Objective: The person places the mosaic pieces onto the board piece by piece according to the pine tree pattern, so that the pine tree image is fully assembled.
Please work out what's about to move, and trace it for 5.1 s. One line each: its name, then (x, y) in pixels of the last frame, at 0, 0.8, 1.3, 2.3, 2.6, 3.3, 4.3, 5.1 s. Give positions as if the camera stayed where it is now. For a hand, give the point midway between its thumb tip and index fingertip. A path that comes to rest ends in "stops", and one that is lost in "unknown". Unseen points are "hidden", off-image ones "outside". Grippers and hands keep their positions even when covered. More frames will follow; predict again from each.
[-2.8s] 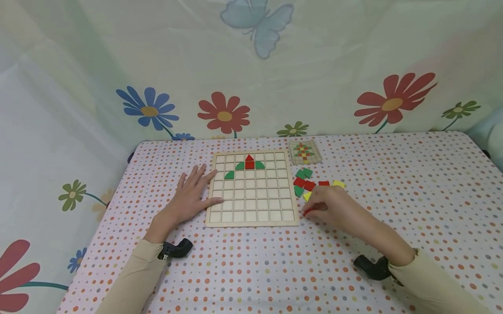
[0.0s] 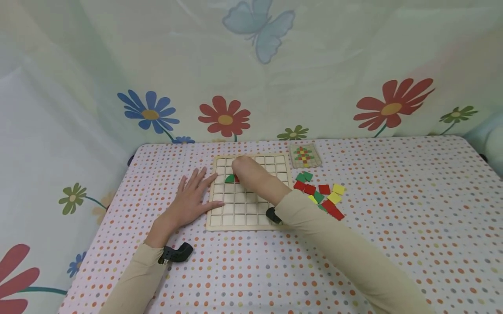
yellow square tile: (313, 199) (313, 199) (313, 199) (311, 202) (313, 203) (266, 183) (249, 178) (248, 179)
right hand: (250, 176) (290, 199) (318, 209) (316, 207) (319, 208) (278, 183) (257, 176) (260, 179)

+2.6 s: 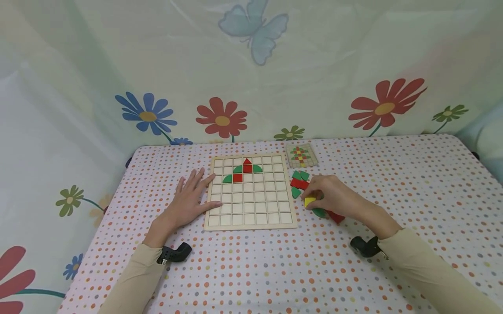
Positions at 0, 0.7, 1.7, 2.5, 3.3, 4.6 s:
yellow square tile: (310, 201) (264, 182) (247, 178) stops
right hand: (316, 206) (275, 182) (254, 176) (257, 179) (259, 178) (330, 187)

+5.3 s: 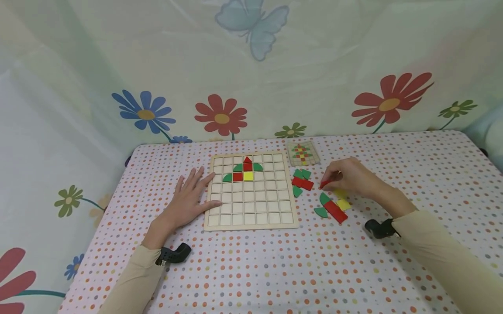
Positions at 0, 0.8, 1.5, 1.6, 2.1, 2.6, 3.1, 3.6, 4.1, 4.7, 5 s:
red square tile: (325, 184) (262, 174) stops
green quarter-circle tile: (321, 212) (321, 212) (321, 212) (321, 212) (321, 212) (321, 212) (321, 212) (320, 211) (317, 211) (313, 208) (300, 198)
right hand: (333, 188) (271, 174) (266, 173) (265, 174) (265, 175) (275, 177) (318, 212) (330, 218) (326, 216) (319, 214) (310, 202)

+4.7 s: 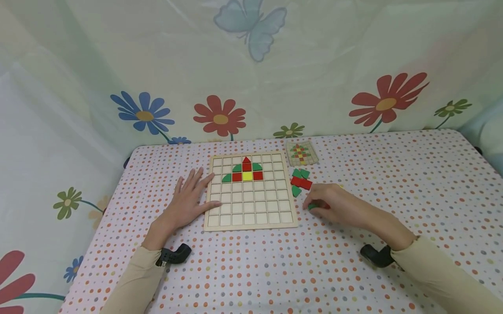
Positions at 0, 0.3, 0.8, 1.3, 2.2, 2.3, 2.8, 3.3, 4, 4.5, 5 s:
green quarter-circle tile: (312, 207) (300, 198) (277, 173) (269, 175) stops
right hand: (318, 213) (309, 202) (286, 178) (277, 174) (277, 174) (277, 174) (296, 182) (307, 194) (311, 199) (311, 201) (305, 193)

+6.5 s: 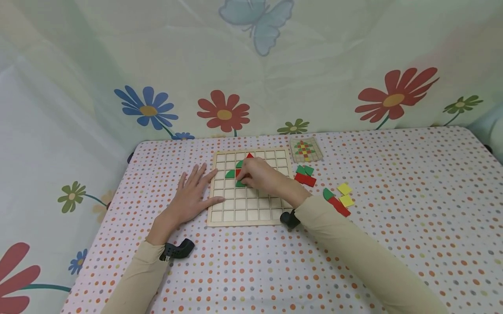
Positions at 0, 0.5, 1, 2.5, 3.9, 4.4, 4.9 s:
red square tile: (335, 202) (335, 202) (335, 202) (331, 204) (295, 189) (254, 179) (252, 181)
right hand: (250, 183) (251, 184) (253, 186) (340, 208) (302, 190) (263, 178) (259, 180)

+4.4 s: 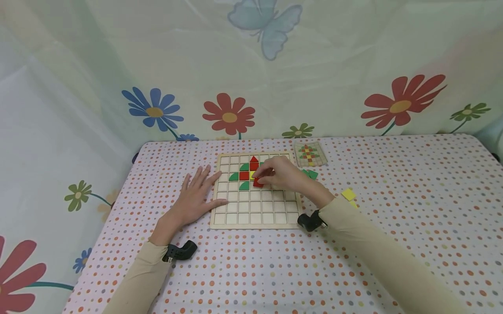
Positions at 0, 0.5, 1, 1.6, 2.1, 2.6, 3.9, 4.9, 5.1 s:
green quarter-circle tile: (331, 198) (331, 198) (331, 198) hidden hidden (331, 199) (322, 188) (265, 184) (265, 185)
right hand: (267, 181) (263, 183) (263, 184) (274, 186) (324, 194) (339, 202) (331, 194) (273, 182) (272, 182)

